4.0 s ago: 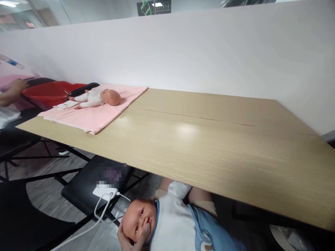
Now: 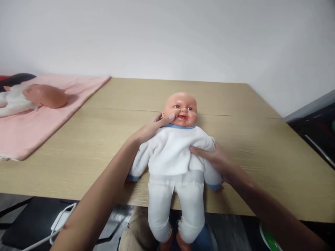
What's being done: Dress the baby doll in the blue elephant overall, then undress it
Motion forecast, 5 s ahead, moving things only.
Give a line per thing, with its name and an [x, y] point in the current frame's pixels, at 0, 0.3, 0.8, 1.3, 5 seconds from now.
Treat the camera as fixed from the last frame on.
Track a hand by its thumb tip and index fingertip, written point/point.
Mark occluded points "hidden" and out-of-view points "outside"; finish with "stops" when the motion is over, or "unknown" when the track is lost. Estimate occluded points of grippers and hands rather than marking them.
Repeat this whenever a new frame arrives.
baby doll in white top with blue trim: [176, 167] [175, 149] [175, 131] [177, 128] [175, 119]
left hand: [175, 113]/[176, 115] [173, 107]/[175, 109] unknown
right hand: [187, 146]/[188, 140] [184, 130]/[186, 128] [184, 115]/[188, 117] [187, 125]/[192, 112] unknown

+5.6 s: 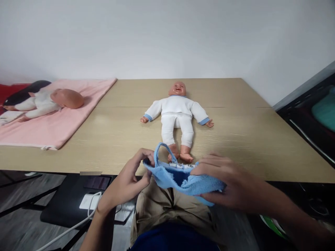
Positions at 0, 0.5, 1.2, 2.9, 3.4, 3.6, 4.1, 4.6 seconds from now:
blue elephant overall: [183, 178] [177, 159] [184, 140] [199, 132] [193, 144] [189, 142] [183, 140] [187, 134]
left hand: [151, 166]/[153, 161] [180, 160]/[175, 139] [192, 128]/[182, 120] [178, 132]/[176, 133] [175, 150]/[182, 139] [175, 128]/[176, 133] [164, 139]/[174, 139] [174, 131]/[179, 141]
right hand: [197, 186]/[193, 181] [175, 149]/[186, 142] [188, 125]/[195, 126] [209, 131]/[206, 125] [201, 141]/[184, 138] [203, 154]/[179, 139] [180, 127]/[169, 123] [187, 127]/[182, 130]

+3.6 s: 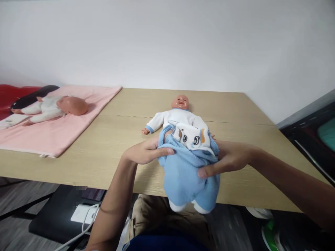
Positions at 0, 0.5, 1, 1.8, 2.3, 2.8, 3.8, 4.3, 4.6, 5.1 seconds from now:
blue elephant overall: [189, 167] [183, 163] [188, 156] [182, 153] [183, 172] [182, 177] [181, 168] [180, 161] [177, 154] [177, 155]
left hand: [176, 153]/[176, 154] [163, 163]/[174, 158] [174, 155]/[179, 160] [169, 150]/[168, 149] [168, 164]/[165, 165] [167, 170]/[168, 164] [168, 170]/[167, 158] [168, 160]/[165, 152] [167, 158]/[160, 152] [162, 157]/[161, 149]
right hand: [204, 185]/[180, 161] [181, 152]/[170, 142] [188, 149]/[182, 150] [178, 145]/[180, 146] [174, 165]/[175, 165] [174, 170]/[176, 171] [179, 167]/[175, 158] [177, 161]/[173, 156] [177, 155]/[173, 149] [185, 153]/[187, 150]

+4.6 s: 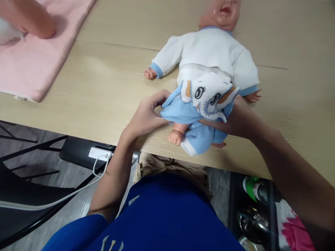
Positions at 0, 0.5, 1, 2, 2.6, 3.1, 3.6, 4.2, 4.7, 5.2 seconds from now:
blue elephant overall: [199, 113] [200, 114] [216, 118] [223, 128] [228, 115] [234, 110] [234, 111] [234, 130] [234, 139] [231, 136]
left hand: [183, 118]/[173, 108] [176, 115]/[175, 103] [219, 123]/[219, 92] [253, 119]/[244, 115] [246, 111]/[236, 113] [248, 92]/[234, 113] [251, 106]/[223, 115] [222, 122]/[230, 118] [209, 129]/[224, 122] [216, 128]/[227, 119]
right hand: [198, 114]/[193, 105] [214, 112]/[215, 109] [229, 107]/[216, 100] [239, 149]/[237, 143] [244, 137]/[229, 137] unknown

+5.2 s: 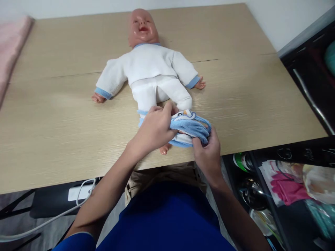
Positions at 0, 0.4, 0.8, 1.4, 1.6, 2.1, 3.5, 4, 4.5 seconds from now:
baby doll in white top with blue trim: [153, 76] [153, 76] [153, 76] [153, 76] [153, 76] [153, 76] [160, 79] [158, 75] [159, 81]
blue elephant overall: [187, 128] [181, 124] [179, 121] [176, 122] [170, 123] [167, 113] [162, 96] [161, 90] [159, 97]
left hand: [173, 126]/[178, 115] [173, 124]/[180, 109] [173, 127]/[178, 112] [172, 136]/[164, 112] [142, 122]/[137, 107] [142, 117]/[139, 117] unknown
right hand: [192, 136]/[196, 129] [176, 134]/[182, 122] [183, 130]/[193, 118] [193, 131]/[189, 114] [193, 123]/[190, 117] [177, 93]/[181, 91] [172, 69]/[180, 77] [178, 60]/[172, 70] [178, 65]/[174, 75]

